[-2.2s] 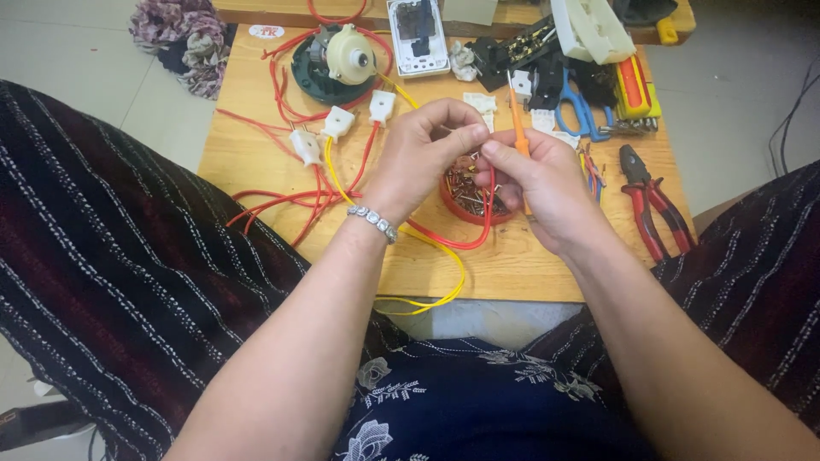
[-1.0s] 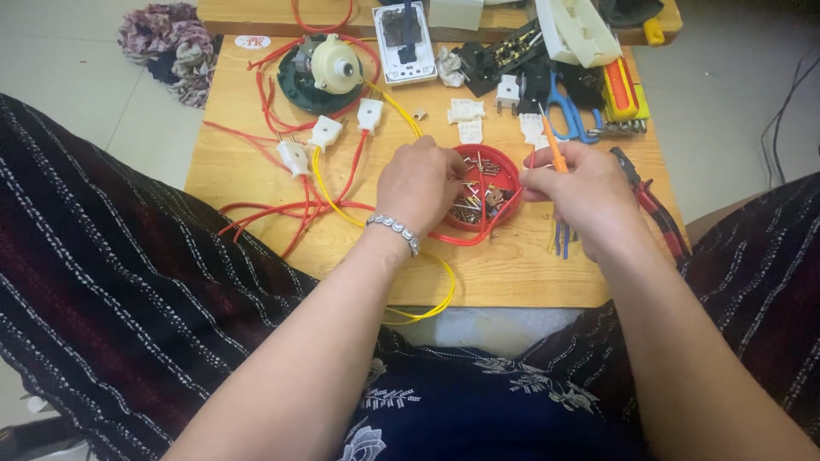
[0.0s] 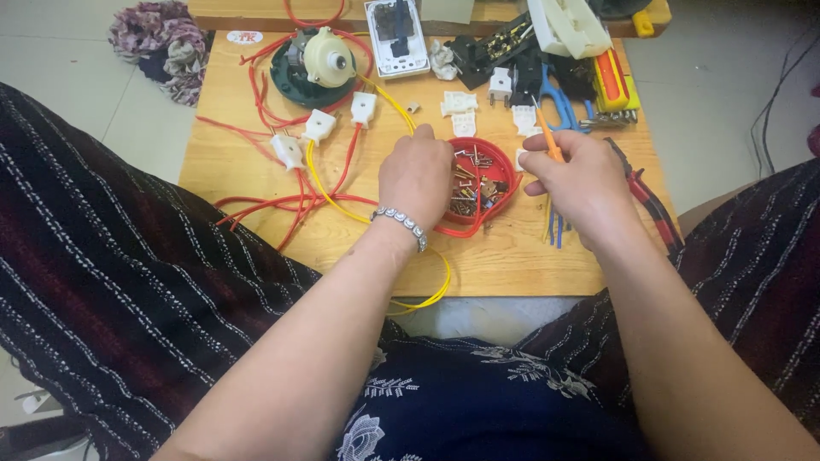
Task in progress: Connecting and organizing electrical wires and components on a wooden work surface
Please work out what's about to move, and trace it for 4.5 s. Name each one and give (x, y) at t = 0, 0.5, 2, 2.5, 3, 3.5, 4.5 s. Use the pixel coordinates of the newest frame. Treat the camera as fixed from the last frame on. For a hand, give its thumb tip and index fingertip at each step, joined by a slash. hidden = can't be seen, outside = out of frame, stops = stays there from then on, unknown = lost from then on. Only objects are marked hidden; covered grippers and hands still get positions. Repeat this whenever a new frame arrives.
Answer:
orange screwdriver: (553, 149) (548, 148) (458, 168) (463, 168) (467, 167) (492, 167) (500, 177)
brass plug pin: hidden hidden (426, 120) (433, 128) (432, 128) (428, 133) (429, 143)
left hand: (439, 171)/(440, 163) (455, 167)/(465, 164) (420, 122)/(423, 118) (425, 131)/(429, 126) (424, 131)/(427, 124) (420, 136)/(424, 131) (421, 146)/(424, 142)
right hand: (524, 163)/(529, 151) (524, 164)/(528, 152) (468, 169)/(461, 158) (471, 185)/(464, 164) (468, 183)/(463, 159) (488, 181)/(477, 155) (502, 188)/(489, 173)

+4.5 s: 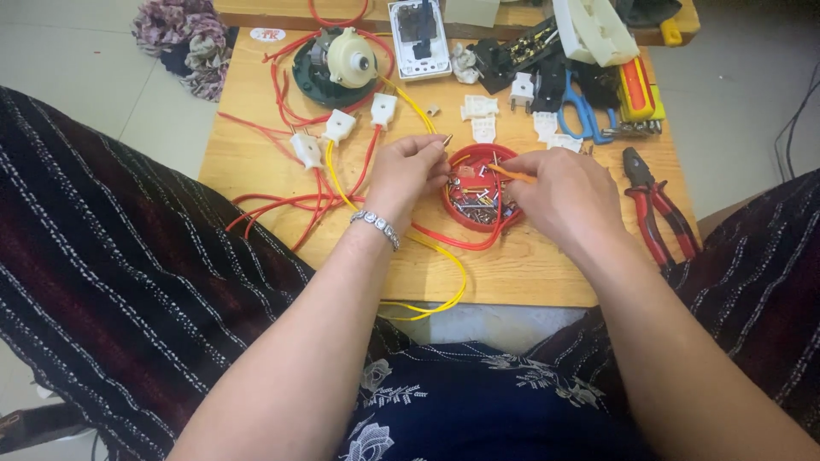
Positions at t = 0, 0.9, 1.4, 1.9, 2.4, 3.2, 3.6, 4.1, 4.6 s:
orange screwdriver: (518, 177) (475, 171) (481, 165) (562, 146) (502, 180) (496, 194) (494, 192) (501, 187) (505, 186)
brass plug pin: (446, 141) (443, 128) (447, 126) (416, 115) (422, 116) (411, 111) stops
left hand: (438, 143)/(441, 139) (437, 131)/(439, 126) (440, 128)/(442, 123) (409, 117)/(419, 113) (428, 122)/(423, 118) (420, 120)/(414, 115) stops
right hand: (520, 188)/(506, 172) (479, 182)/(473, 165) (485, 178)/(478, 156) (549, 159)/(548, 150) (492, 197)/(483, 188) (508, 204)/(498, 196) (509, 201)/(498, 192) (513, 195)/(499, 186) (515, 194)/(508, 188)

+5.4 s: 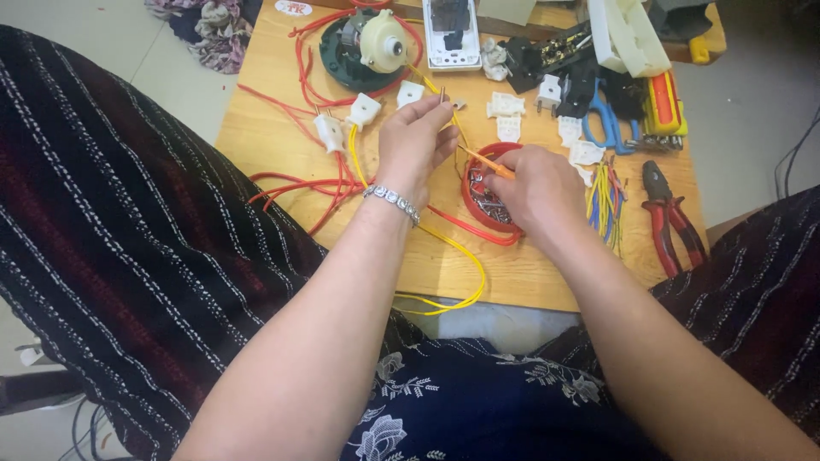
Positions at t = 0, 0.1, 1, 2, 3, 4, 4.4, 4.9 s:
orange screwdriver: (500, 170) (499, 173) (538, 129) (583, 166) (576, 182) (519, 153) (516, 147) (515, 143)
red two-core cable: (505, 242) (505, 242) (507, 242) (502, 240) (498, 252) (491, 244) (488, 237) (488, 237)
brass plug pin: (442, 96) (443, 95) (491, 118) (449, 105) (451, 130) (446, 121) (457, 128) (459, 129)
left hand: (448, 106)/(443, 100) (450, 106)/(443, 100) (500, 124)/(496, 122) (456, 109)/(445, 110) (458, 137)/(450, 134) (453, 121)/(447, 123) stops
right hand: (492, 181)/(491, 179) (491, 182)/(490, 178) (507, 133)/(510, 126) (567, 176)/(566, 177) (563, 198)/(567, 205) (485, 164)/(488, 164) (482, 156)/(484, 159) (481, 156)/(483, 157)

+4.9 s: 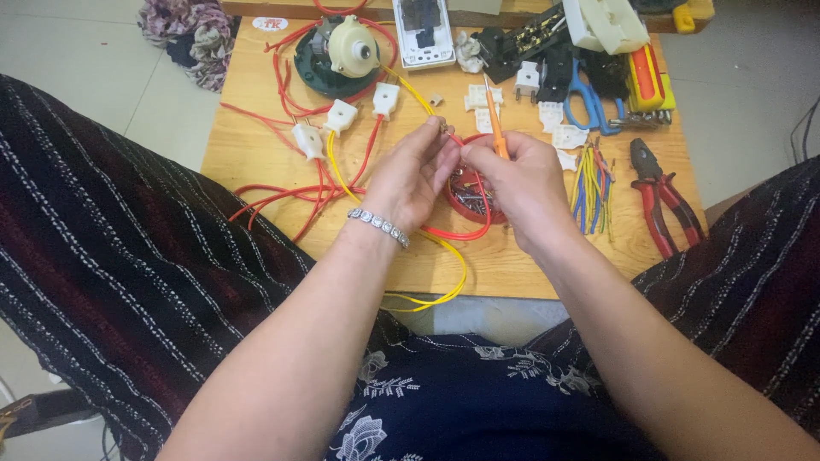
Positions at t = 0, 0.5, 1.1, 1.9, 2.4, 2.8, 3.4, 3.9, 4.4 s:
orange screwdriver: (498, 138) (501, 139) (501, 141) (498, 145) (501, 146) (503, 132) (507, 140) (507, 134) (516, 140)
left hand: (435, 116)/(441, 124) (439, 113)/(440, 118) (440, 118)/(440, 121) (447, 121)/(440, 124) (461, 130)/(458, 133) (465, 112)/(467, 110) (467, 120)/(467, 120) (472, 111)/(473, 112) (461, 128)/(457, 126)
right hand: (464, 154)/(468, 155) (466, 151)/(470, 155) (466, 153)/(470, 157) (472, 152)/(472, 160) (461, 153)/(471, 151) (476, 135)/(474, 146) (479, 147)/(484, 149) (483, 132)/(481, 148) (481, 143)/(487, 152)

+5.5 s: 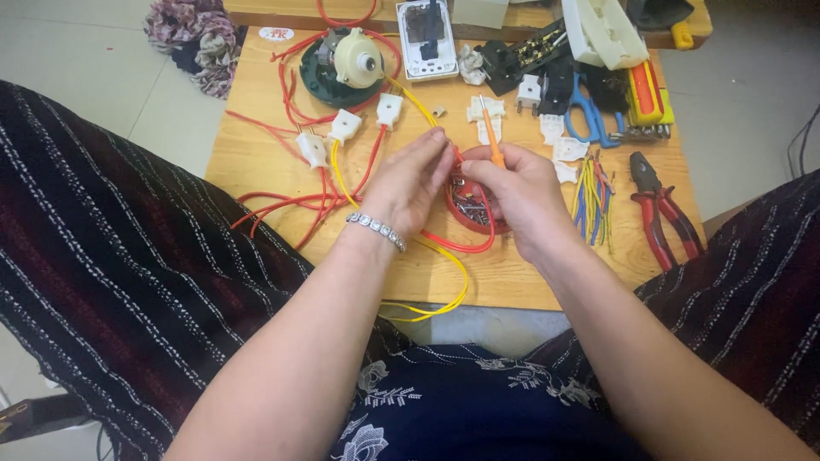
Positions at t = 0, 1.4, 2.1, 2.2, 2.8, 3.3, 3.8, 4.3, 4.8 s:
brass plug pin: (447, 140) (448, 136) (450, 141) (445, 142) (463, 168) (460, 164) (460, 161) (453, 149) (437, 130)
left hand: (440, 134)/(437, 129) (439, 126)/(442, 123) (443, 126)/(442, 125) (439, 127)/(437, 127) (471, 143)/(469, 142) (468, 143)/(467, 145) (466, 140)/(464, 147) (449, 130)/(452, 133) (428, 126)/(432, 127)

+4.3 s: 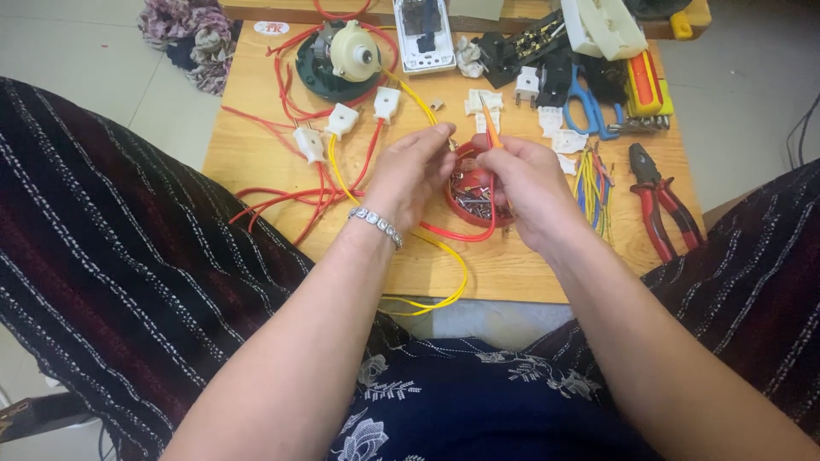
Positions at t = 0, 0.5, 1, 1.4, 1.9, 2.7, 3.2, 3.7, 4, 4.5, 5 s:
brass plug pin: (452, 145) (436, 126) (443, 133) (446, 140) (449, 143) (451, 138) (449, 135) (449, 129) (453, 123) stops
left hand: (448, 126)/(451, 129) (427, 122)/(431, 123) (434, 128)/(437, 130) (437, 133)/(437, 133) (440, 136)/(438, 134) (439, 130)/(437, 122) (440, 125)/(436, 119) (442, 122)/(440, 113) (448, 120)/(447, 106) (455, 127)/(450, 113) (448, 120)/(459, 118)
right hand: (477, 160)/(472, 149) (469, 156)/(474, 153) (476, 157)/(477, 158) (473, 163)/(476, 167) (476, 167)/(478, 169) (476, 163)/(479, 166) (468, 161)/(476, 161) (470, 159)/(479, 158) (477, 156)/(479, 169) (478, 159)/(481, 174) (477, 153)/(479, 164)

